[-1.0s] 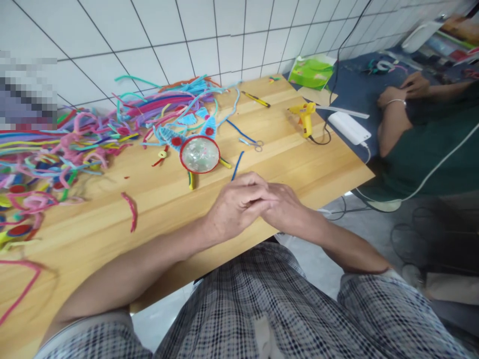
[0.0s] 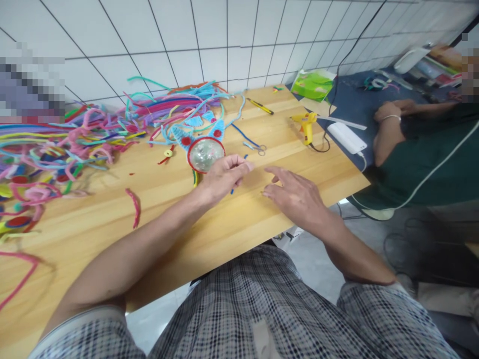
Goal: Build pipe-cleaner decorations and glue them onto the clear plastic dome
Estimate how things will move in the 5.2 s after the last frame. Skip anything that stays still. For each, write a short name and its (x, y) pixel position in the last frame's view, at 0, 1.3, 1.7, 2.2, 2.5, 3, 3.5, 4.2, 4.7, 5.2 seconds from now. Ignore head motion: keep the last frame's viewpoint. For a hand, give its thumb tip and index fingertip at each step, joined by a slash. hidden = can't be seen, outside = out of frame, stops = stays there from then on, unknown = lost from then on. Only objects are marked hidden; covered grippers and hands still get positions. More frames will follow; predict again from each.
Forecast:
left hand: (255, 166)/(244, 174) (216, 95)/(206, 132) (150, 44)/(173, 99) (239, 118)/(236, 136) (260, 170)/(265, 165) (279, 206)/(280, 182) (296, 232)/(278, 221) (264, 180)/(265, 176) unknown
right hand: (265, 190)/(265, 194) (209, 124)/(215, 132) (224, 68)/(224, 78) (233, 149)/(220, 126) (253, 167)/(247, 162) (265, 169)/(270, 176) (256, 177)/(256, 176) (269, 174)/(274, 168) (232, 195)/(225, 142) (315, 125)/(268, 126)

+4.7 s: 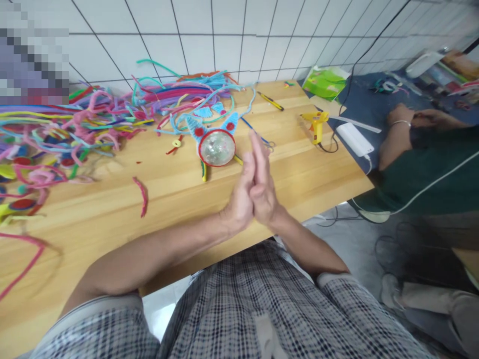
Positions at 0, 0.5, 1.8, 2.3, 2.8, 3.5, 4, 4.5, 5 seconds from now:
right hand: (252, 191)/(241, 137) (334, 125)/(283, 123) (278, 187)/(276, 184) (327, 169)/(315, 188) unknown

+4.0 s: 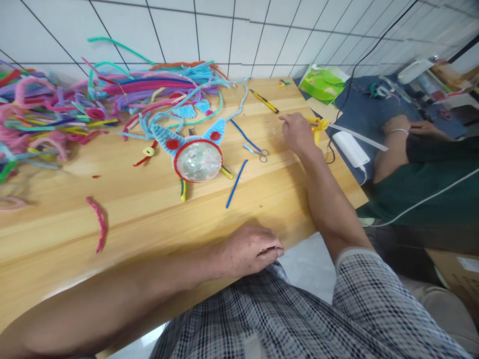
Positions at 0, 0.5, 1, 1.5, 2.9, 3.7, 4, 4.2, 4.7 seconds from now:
left hand: (285, 253)/(281, 259) (283, 251)/(280, 259) (284, 249)/(280, 257) (284, 250)/(280, 256) (201, 177)/(183, 157) (201, 177)/(188, 160) (200, 177)/(188, 157) stops
right hand: (280, 121)/(275, 122) (279, 134)/(273, 137) (277, 135)/(274, 137) (272, 124)/(270, 124) (210, 177)/(209, 150) (206, 179)/(210, 151) (210, 179)/(211, 147) (221, 175)/(216, 153) (225, 174)/(217, 157)

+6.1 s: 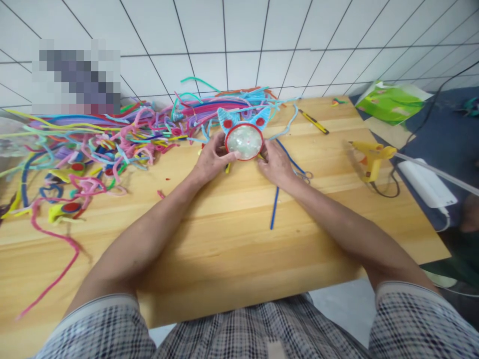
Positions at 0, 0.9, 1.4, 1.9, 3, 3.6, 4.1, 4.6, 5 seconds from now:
short dark blue pipe cleaner: (290, 159) (290, 159) (290, 159) (290, 159) (260, 188) (254, 188) (252, 180) (250, 181) (252, 186)
right hand: (260, 159)/(255, 146) (248, 156)/(253, 140) (286, 129)/(273, 126) (293, 142)/(294, 146) (265, 183)/(261, 185) (263, 185)/(259, 186) (265, 183)/(262, 186) (259, 191)/(263, 191) (258, 197)/(260, 199)

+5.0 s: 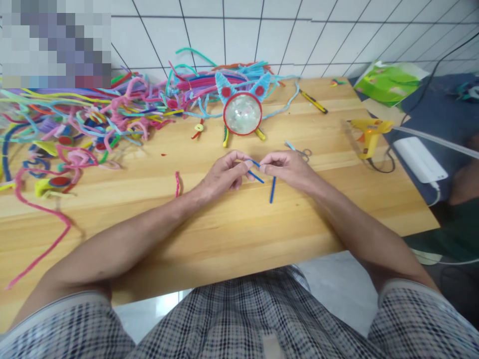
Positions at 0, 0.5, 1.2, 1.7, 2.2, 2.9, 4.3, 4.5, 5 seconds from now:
short dark blue pipe cleaner: (251, 163) (254, 166) (233, 159) (237, 169) (233, 169) (254, 173) (257, 180) stops
left hand: (257, 165)/(248, 165) (252, 165)/(250, 170) (232, 147)/(232, 152) (243, 139)/(241, 162) (240, 144)/(234, 165) (251, 152)/(248, 159) (258, 166)/(252, 166) stops
right hand: (258, 169)/(259, 173) (257, 168)/(261, 171) (257, 163)/(261, 151) (257, 159)/(255, 159) (255, 162)/(253, 167) (267, 153)/(265, 160) (259, 163)/(255, 165) stops

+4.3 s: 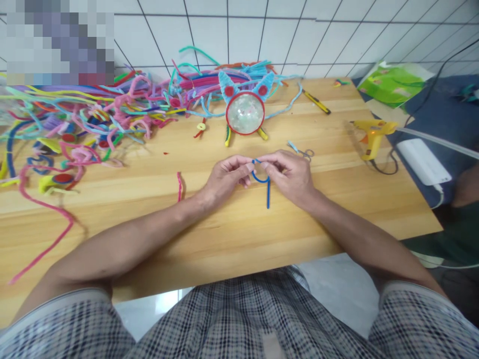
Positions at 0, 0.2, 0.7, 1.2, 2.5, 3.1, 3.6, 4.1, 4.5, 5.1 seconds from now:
short dark blue pipe cleaner: (259, 179) (259, 181) (259, 183) (259, 183) (257, 180) (259, 178) (260, 178) (261, 175) (251, 178) (259, 157)
yellow hot glue gun: (376, 133) (376, 133) (376, 133) (376, 133) (376, 133) (376, 133) (377, 132) (393, 94) (307, 139) (315, 135)
left hand: (260, 166)/(254, 166) (260, 167)/(255, 166) (260, 165)/(253, 165) (260, 167)/(254, 167) (256, 163)/(250, 167) (256, 163)/(244, 161) (259, 163)/(250, 167) (256, 166)/(250, 164) (250, 164)/(243, 171) (258, 162)/(248, 160)
right hand: (261, 163)/(257, 165) (261, 164)/(257, 164) (261, 166)/(257, 167) (262, 166)/(257, 168) (258, 168)/(257, 166) (282, 151)/(284, 152) (367, 146)/(390, 140) (359, 115)/(367, 115) (293, 153)/(294, 150) (297, 151)/(296, 146)

